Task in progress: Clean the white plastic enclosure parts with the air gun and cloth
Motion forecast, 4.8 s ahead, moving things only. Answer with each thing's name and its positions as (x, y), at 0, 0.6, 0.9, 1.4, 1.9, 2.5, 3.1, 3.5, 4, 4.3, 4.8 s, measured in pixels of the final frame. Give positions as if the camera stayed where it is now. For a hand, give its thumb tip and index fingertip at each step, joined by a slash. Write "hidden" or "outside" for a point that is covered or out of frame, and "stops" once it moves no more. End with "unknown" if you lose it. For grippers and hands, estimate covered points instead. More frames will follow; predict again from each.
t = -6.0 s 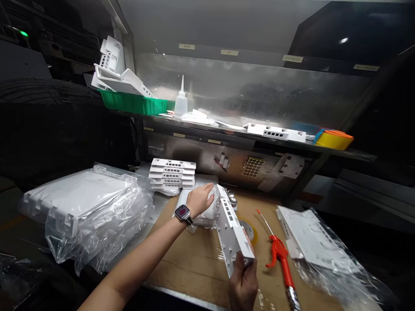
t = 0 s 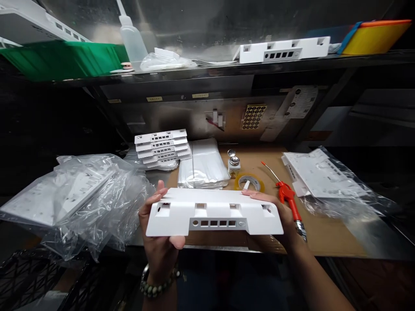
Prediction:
white plastic enclosure: (214, 213) (189, 216) (186, 217) (179, 219) (185, 217) (192, 211) (190, 208) (203, 217) (209, 218) (208, 221) (220, 218)
small white cloth: (246, 185) (246, 184) (245, 180) (229, 195) (214, 216) (198, 229) (170, 279) (256, 198) (259, 200) (274, 196) (267, 199)
left hand: (187, 242)/(162, 196) (157, 220)/(167, 202) unknown
right hand: (254, 213)/(252, 198) (245, 187)/(240, 185) (245, 180)/(243, 179) (228, 197)/(227, 192) (215, 217)/(212, 213) (201, 235)/(198, 230) (187, 278)/(180, 272) (258, 193)/(252, 194) (259, 200)/(254, 201) (270, 196)/(270, 196) (269, 197)/(265, 200)

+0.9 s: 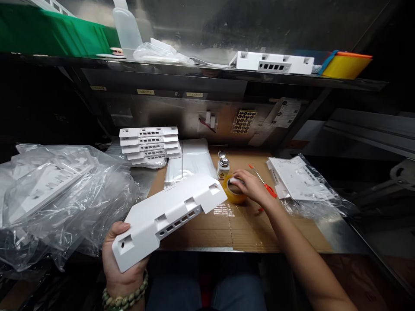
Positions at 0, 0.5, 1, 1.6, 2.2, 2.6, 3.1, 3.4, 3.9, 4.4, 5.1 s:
white plastic enclosure: (172, 218) (165, 220) (172, 218) (181, 211) (178, 208) (191, 217) (198, 219) (197, 221) (209, 218) (203, 211) (195, 201)
small white cloth: (234, 181) (220, 195) (205, 217) (187, 229) (154, 285) (244, 199) (247, 201) (260, 198) (254, 200) (252, 203) (189, 246)
right hand: (234, 182)/(232, 181) (219, 197)/(218, 193) (204, 218)/(202, 213) (189, 236)/(187, 231) (172, 282)/(166, 277) (247, 195)/(241, 195) (246, 201)/(242, 202) (257, 198)/(256, 197) (256, 198)/(252, 201) (254, 205)/(253, 200) (193, 247)/(188, 246)

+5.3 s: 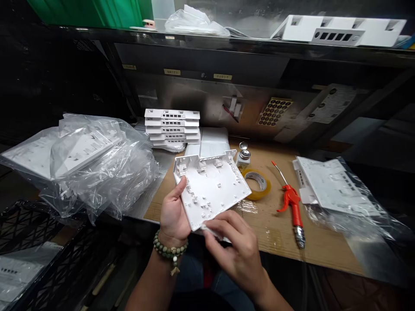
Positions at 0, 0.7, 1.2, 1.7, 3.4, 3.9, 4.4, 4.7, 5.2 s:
white plastic enclosure: (211, 187) (197, 194) (193, 195) (205, 211) (228, 210) (253, 211) (271, 211) (280, 211) (277, 207)
small white cloth: (206, 228) (258, 204) (254, 202) (262, 173) (238, 183) (255, 182) hidden hidden hidden
left hand: (185, 178)/(203, 169) (158, 180)/(181, 167) (156, 184)/(180, 178) (170, 193)/(190, 180) (222, 198)/(215, 175) unknown
right hand: (212, 230)/(207, 226) (259, 204)/(257, 200) (259, 205)/(256, 201) (264, 175)/(261, 172) (242, 186)/(240, 180) (256, 178)/(256, 177) unknown

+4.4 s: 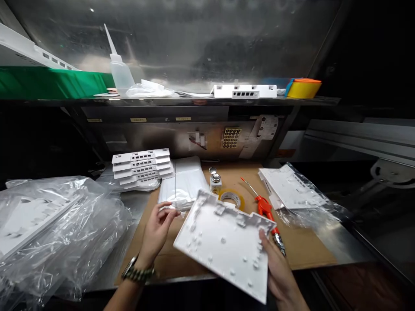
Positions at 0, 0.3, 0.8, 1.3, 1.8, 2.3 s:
white plastic enclosure: (246, 228) (254, 225) (251, 222) (213, 210) (210, 208) (213, 210)
left hand: (175, 211)/(174, 203) (188, 200)/(189, 194) (186, 194)/(180, 188) (187, 195)/(185, 189) (175, 182)/(178, 179) (188, 185)/(198, 169)

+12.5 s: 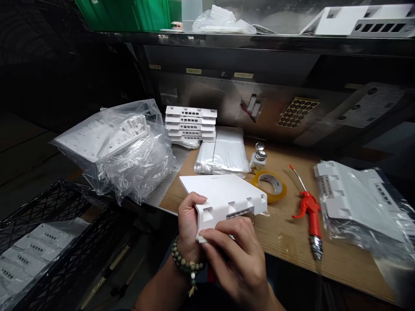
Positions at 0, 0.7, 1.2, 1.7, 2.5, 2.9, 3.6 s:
white plastic enclosure: (222, 198) (220, 195) (221, 196) (219, 185) (208, 184) (202, 182) (202, 181)
small white cloth: (202, 238) (208, 220) (215, 228) (246, 182) (265, 154) (279, 149) (268, 151)
left hand: (208, 195)/(222, 182) (212, 198)/(224, 181) (205, 194)/(214, 176) (183, 177)/(186, 171) (178, 184)/(184, 173) (175, 184)/(177, 177) (176, 184)/(183, 171)
right hand: (210, 236)/(203, 231) (217, 225)/(211, 219) (227, 221)/(222, 217) unknown

